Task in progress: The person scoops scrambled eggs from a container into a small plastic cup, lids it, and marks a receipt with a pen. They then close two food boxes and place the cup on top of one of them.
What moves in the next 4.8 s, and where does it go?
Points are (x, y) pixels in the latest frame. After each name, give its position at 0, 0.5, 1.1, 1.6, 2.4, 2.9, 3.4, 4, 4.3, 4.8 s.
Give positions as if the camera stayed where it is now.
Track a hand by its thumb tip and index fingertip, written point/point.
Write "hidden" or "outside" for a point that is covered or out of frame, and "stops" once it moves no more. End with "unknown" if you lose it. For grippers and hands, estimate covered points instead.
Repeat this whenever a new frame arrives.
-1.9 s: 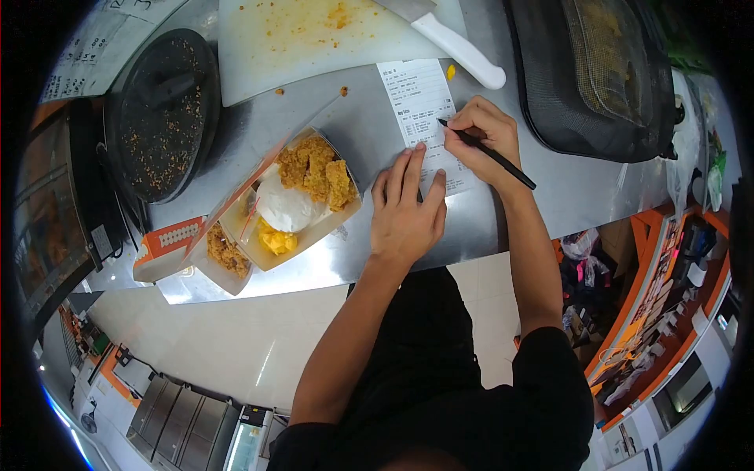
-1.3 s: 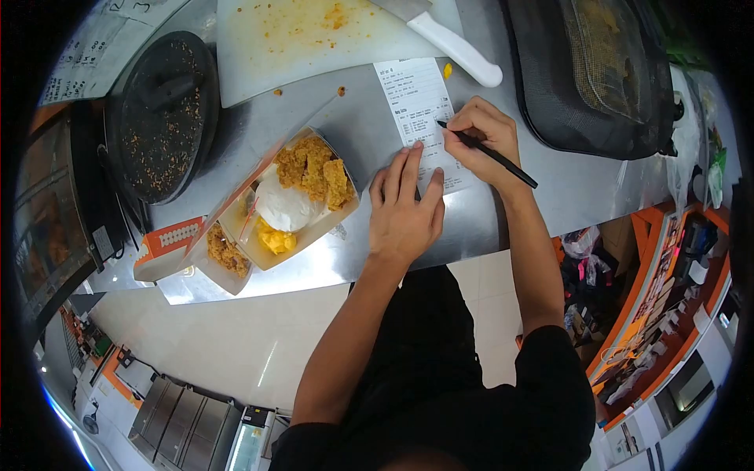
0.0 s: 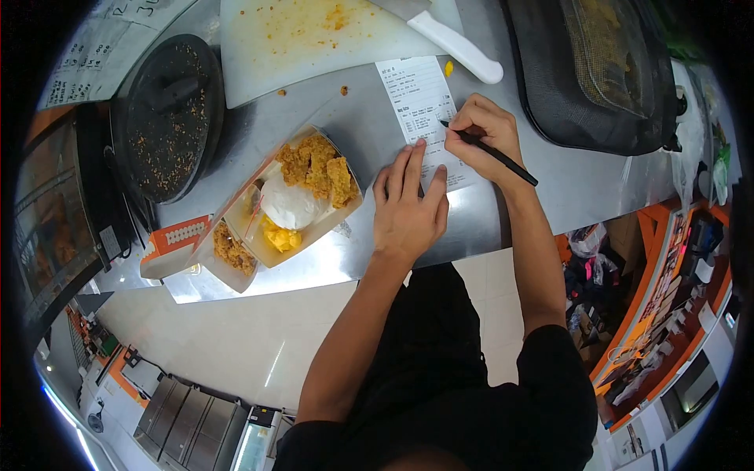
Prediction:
black pen: (490, 152) (495, 154) (492, 153) (500, 171) (479, 171) (485, 171) (500, 178) (498, 176) (497, 173) (508, 174)
right hand: (450, 135)/(456, 132) (453, 134)/(461, 133) (451, 135)/(459, 133) (458, 141)/(466, 138) (439, 154)/(445, 150) (445, 150)/(453, 148) (459, 149)/(466, 144) (457, 157)/(465, 153) (458, 155)/(463, 152) (466, 148)/(474, 146)

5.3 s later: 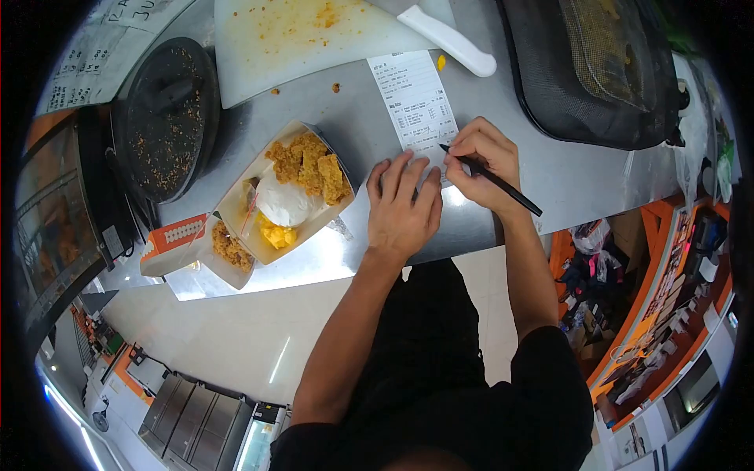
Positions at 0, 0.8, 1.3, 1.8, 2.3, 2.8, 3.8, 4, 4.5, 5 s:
black pen: (492, 178) (521, 162) (439, 99) (456, 103) (473, 109) stops
orange Mang Katsu food box: (286, 193) (286, 193) (286, 193) (281, 189) (297, 170) (319, 174) (324, 176) (326, 180) (350, 173) (337, 190)
left hand: (433, 190)/(436, 170) (434, 192)/(436, 174) (432, 194)/(434, 178) (211, 287)/(171, 296) (226, 247)/(211, 228) (243, 244)/(234, 221) (270, 249)/(234, 219) (287, 257)/(241, 218) (318, 255)/(269, 213) (332, 282)/(300, 209)
right hand: (452, 157)/(457, 153) (469, 138)/(481, 134) (456, 127)/(475, 120) (296, 149)/(277, 127) (334, 174)/(334, 161) (365, 183)/(373, 172) (383, 214)/(365, 182) (375, 225)/(365, 177) (370, 244)/(365, 189) (352, 272)/(305, 217)

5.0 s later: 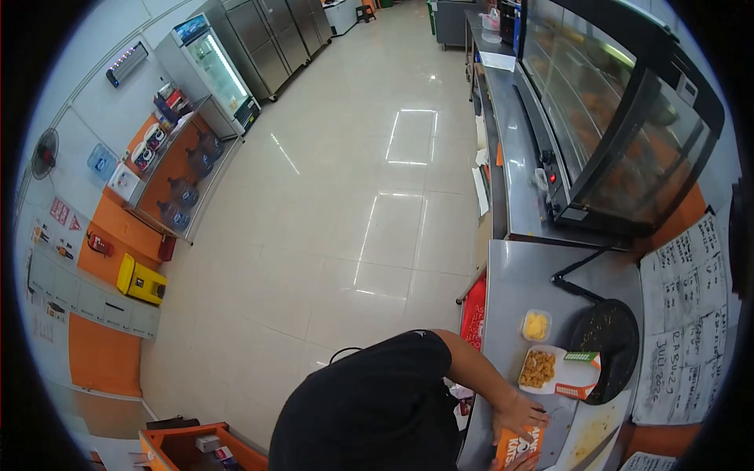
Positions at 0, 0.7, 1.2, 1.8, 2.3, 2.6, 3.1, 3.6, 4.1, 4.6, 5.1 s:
left hand: (490, 447)/(532, 442) (496, 451)/(536, 445) (506, 440)/(539, 440) (498, 437)/(521, 447) (502, 437)/(515, 448) (506, 433)/(515, 451) (505, 442)/(516, 454) (505, 439)/(516, 453) (501, 438)/(515, 449) (504, 448)/(519, 453) (506, 446)/(515, 452)
right hand: (494, 459)/(531, 450) (506, 457)/(544, 448) (499, 460)/(540, 448) (493, 460)/(527, 450) (496, 455)/(522, 470) (500, 470)/outside outside outside outside (496, 463)/(503, 467) (503, 452)/(502, 465)

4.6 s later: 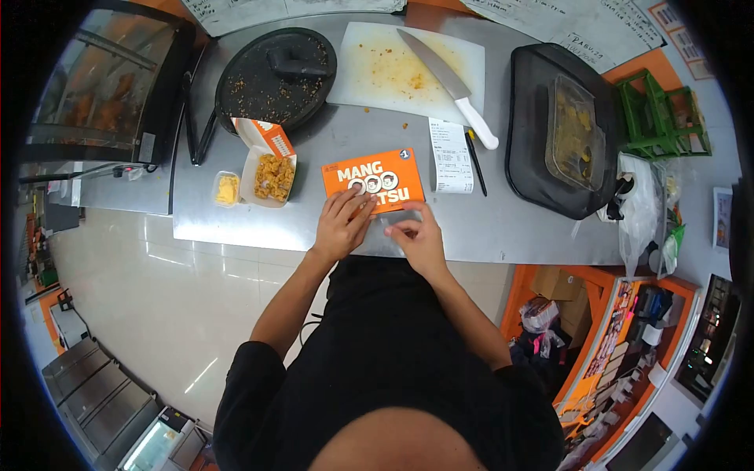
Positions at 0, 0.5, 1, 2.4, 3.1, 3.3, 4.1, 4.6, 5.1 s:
small white and orange food box: (267, 162) (267, 162) (267, 162) (282, 221) (287, 219) (288, 216) (287, 221) (284, 221) (385, 202)
left hand: (371, 217)/(376, 199) (365, 217)/(372, 205) (366, 215)/(366, 204) (282, 256)/(259, 210) (288, 252)/(281, 202) (291, 250)/(279, 201) (296, 250)/(281, 213) (293, 249)/(281, 214) (404, 231)/(394, 190)
right hand: (390, 229)/(401, 213) (380, 216)/(400, 214) (385, 240)/(396, 219) (299, 218)/(299, 192) (298, 250)/(309, 243) (270, 260)/(284, 252) (309, 264)/(318, 251) (448, 260)/(458, 246) (626, 202)/(623, 204)

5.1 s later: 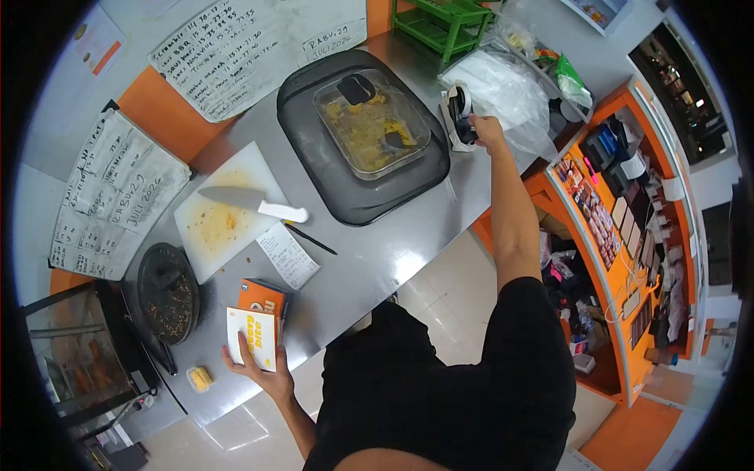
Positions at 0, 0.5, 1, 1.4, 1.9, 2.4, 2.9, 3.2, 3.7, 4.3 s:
small white and orange food box: (252, 338) (255, 330) (244, 318) (238, 332) (251, 345) (250, 329) stops
small plastic cup of scrambled eggs: (200, 379) (200, 379) (200, 379) (200, 379) (200, 379) (200, 379) (206, 372) (257, 377) (339, 297) (335, 297)
left hand: (276, 347)/(238, 334) (280, 336)/(241, 327) (267, 333)/(228, 318) (260, 346)/(224, 330) (243, 373)/(228, 339) (243, 366)/(206, 349) (214, 372)/(193, 367) (266, 376)/(231, 369) (355, 308)/(319, 285) (354, 305)/(318, 286)
right hand: (473, 116)/(474, 120) (475, 137)/(475, 136) (338, 267)/(338, 266) (251, 345)/(253, 341) (252, 359)/(252, 334) (302, 320)/(319, 318) (357, 267)/(358, 278) (453, 192)/(456, 194) (474, 117)/(477, 124) (473, 138)/(473, 142)

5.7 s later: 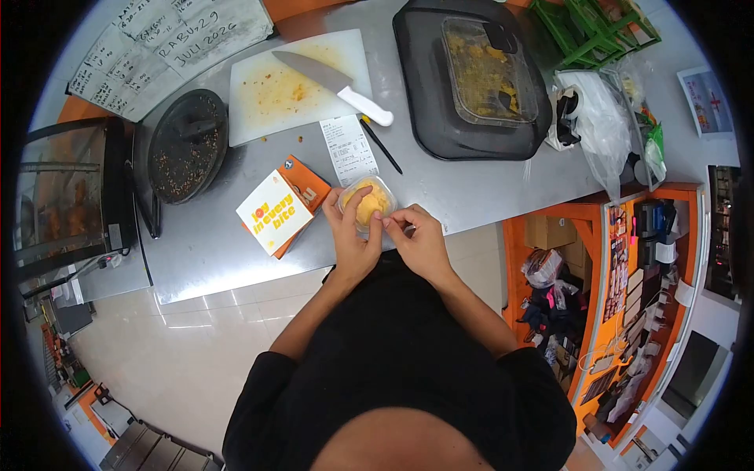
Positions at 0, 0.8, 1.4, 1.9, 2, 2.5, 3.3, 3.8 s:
small plastic cup of scrambled eggs: (368, 204) (370, 203) (415, 210) (463, 182) (458, 179) (466, 183) (464, 173) (467, 173)
left hand: (377, 214)/(370, 189) (366, 206)/(361, 187) (408, 233)/(399, 193) (445, 192)/(428, 161) (442, 193)/(425, 158) (441, 203)/(435, 159) (439, 184)/(431, 154) (450, 189)/(440, 154)
right hand: (385, 220)/(389, 221) (384, 222)/(387, 221) (411, 240)/(420, 212) (460, 210)/(479, 185) (500, 190)/(509, 174) (573, 121)/(568, 123) (562, 148)/(560, 150) (488, 197)/(488, 195)

